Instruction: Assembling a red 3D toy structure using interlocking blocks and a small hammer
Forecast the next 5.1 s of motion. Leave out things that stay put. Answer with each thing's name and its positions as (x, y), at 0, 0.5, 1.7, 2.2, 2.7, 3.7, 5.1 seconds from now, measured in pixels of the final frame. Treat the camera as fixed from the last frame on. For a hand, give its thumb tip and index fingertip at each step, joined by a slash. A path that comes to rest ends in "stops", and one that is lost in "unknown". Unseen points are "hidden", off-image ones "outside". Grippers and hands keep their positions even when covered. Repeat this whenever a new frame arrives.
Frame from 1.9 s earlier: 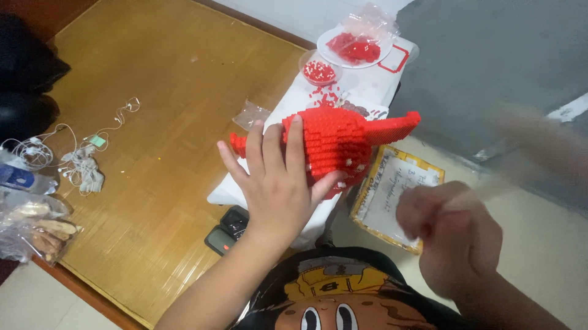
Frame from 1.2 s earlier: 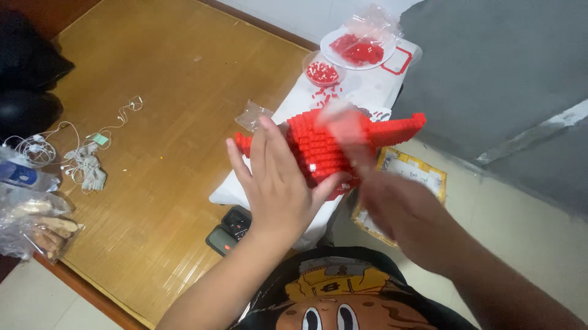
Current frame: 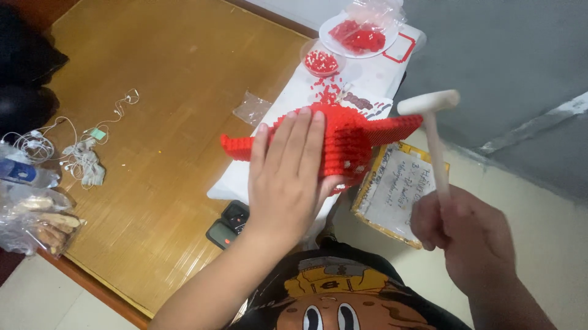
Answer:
red interlocking block figure: (322, 145) (321, 145) (323, 147) (326, 148) (344, 128) (352, 105) (309, 115)
small wooden hammer: (436, 147) (481, 160) (489, 134) (433, 146) (446, 140) (357, 127) (345, 84)
left hand: (345, 177)/(319, 119) (350, 173)/(324, 125) (349, 175)/(323, 126) (351, 175)/(323, 126) (387, 164)/(332, 94) (393, 142)/(331, 102) (303, 113)/(285, 80)
right hand: (452, 199)/(439, 242) (433, 201)/(426, 242) (460, 232)/(447, 243) (443, 205)/(445, 236) (444, 154)/(446, 168) (359, 137)/(359, 144) (353, 130)/(330, 98)

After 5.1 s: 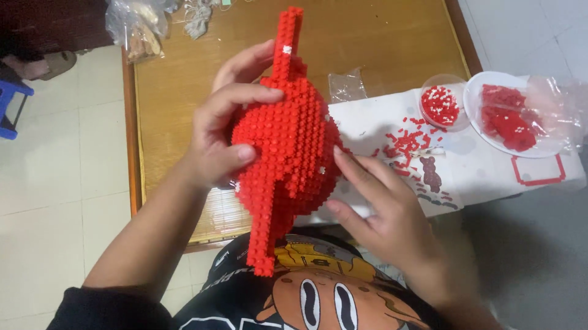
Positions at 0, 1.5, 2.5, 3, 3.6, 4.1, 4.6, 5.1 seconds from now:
red interlocking block figure: (283, 151) (296, 136) (293, 117) (296, 124) (281, 119) (271, 125) stops
small wooden hammer: (427, 153) (427, 153) (394, 170) (398, 171) (527, 132) (352, 121) (361, 115) (359, 114)
left hand: (252, 146)/(276, 95) (238, 80)/(293, 67) (291, 156)/(284, 125) (299, 164)/(285, 122) (289, 162)/(286, 119) stops
right hand: (330, 205)/(339, 154) (340, 166)/(359, 145) (385, 176)/(395, 199) (399, 185)/(399, 199) (462, 177)/(468, 171) (376, 156)/(379, 163) (416, 180)/(393, 157) (423, 190)/(399, 162)

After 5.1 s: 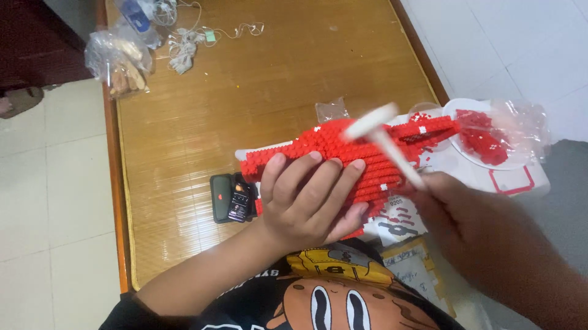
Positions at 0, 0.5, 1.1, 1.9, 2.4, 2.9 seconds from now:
small wooden hammer: (390, 148) (396, 151) (410, 142) (429, 130) (380, 158) (385, 163)
right hand: (466, 214)/(437, 190) (453, 207)/(429, 192) (498, 230)/(483, 196) (449, 220)/(476, 226) (472, 216)/(453, 205) (438, 219)/(437, 220)

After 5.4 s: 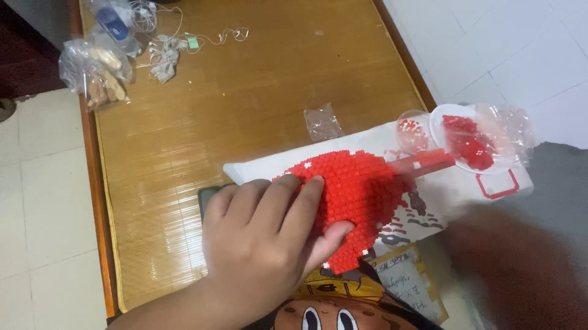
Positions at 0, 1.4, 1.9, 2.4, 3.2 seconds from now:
red interlocking block figure: (338, 202) (341, 211) (342, 219) (344, 209) (349, 211)
small wooden hammer: (432, 183) (436, 157) (533, 148) (458, 192) (407, 191)
left hand: (354, 219)/(316, 186) (356, 220)/(316, 188) (348, 222)/(312, 197) (343, 217)/(328, 190) (348, 218)/(330, 187)
right hand: (433, 257)/(415, 235) (443, 241)/(441, 246) (513, 272)/(488, 283) (460, 231)/(462, 272) (424, 248)/(420, 237)

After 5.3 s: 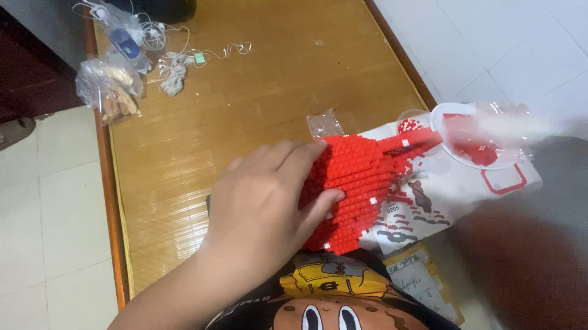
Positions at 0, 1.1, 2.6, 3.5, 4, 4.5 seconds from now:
red interlocking block figure: (333, 188) (332, 194) (331, 191) (342, 191) (345, 190) (342, 202)
small wooden hammer: (496, 156) hidden hidden (503, 139) (429, 198) (447, 195)
left hand: (337, 194)/(321, 149) (335, 197)/(319, 162) (336, 194)/(315, 124) (339, 196)/(336, 153) (359, 210)/(343, 148) (361, 221)/(323, 156)
right hand: (472, 237)/(494, 246) (412, 216)/(431, 235) (554, 250)/(553, 242) (482, 216)/(473, 224) (427, 214)/(421, 238) (448, 218)/(440, 246)

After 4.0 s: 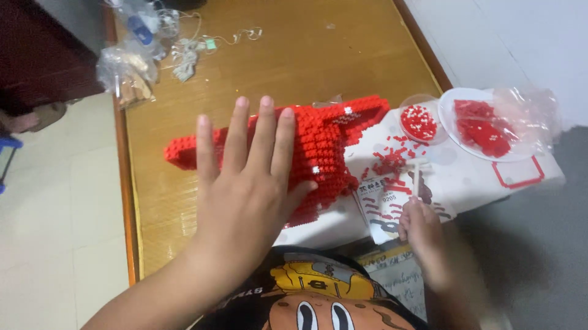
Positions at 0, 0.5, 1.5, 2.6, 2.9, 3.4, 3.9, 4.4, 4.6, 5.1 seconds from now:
red interlocking block figure: (292, 158) (287, 170) (287, 180) (289, 176) (290, 175) (290, 171) (291, 168) (290, 165) stops
small wooden hammer: (416, 182) (430, 177) (326, 139) (399, 183) (385, 186) (375, 190) stops
left hand: (311, 181)/(285, 113) (313, 192)/(260, 119) (319, 184)/(258, 132) (319, 186)/(260, 131) (320, 186)/(260, 131) (320, 188)/(263, 130) (319, 188)/(267, 132) (303, 173)/(270, 136) (305, 172)/(277, 142) (313, 175)/(275, 150)
right hand: (413, 199)/(405, 223) (429, 201)/(419, 230) (387, 180)/(391, 207) (398, 192)/(391, 207) (382, 193)/(380, 207) (376, 205)/(380, 206) (373, 207)/(382, 207) stops

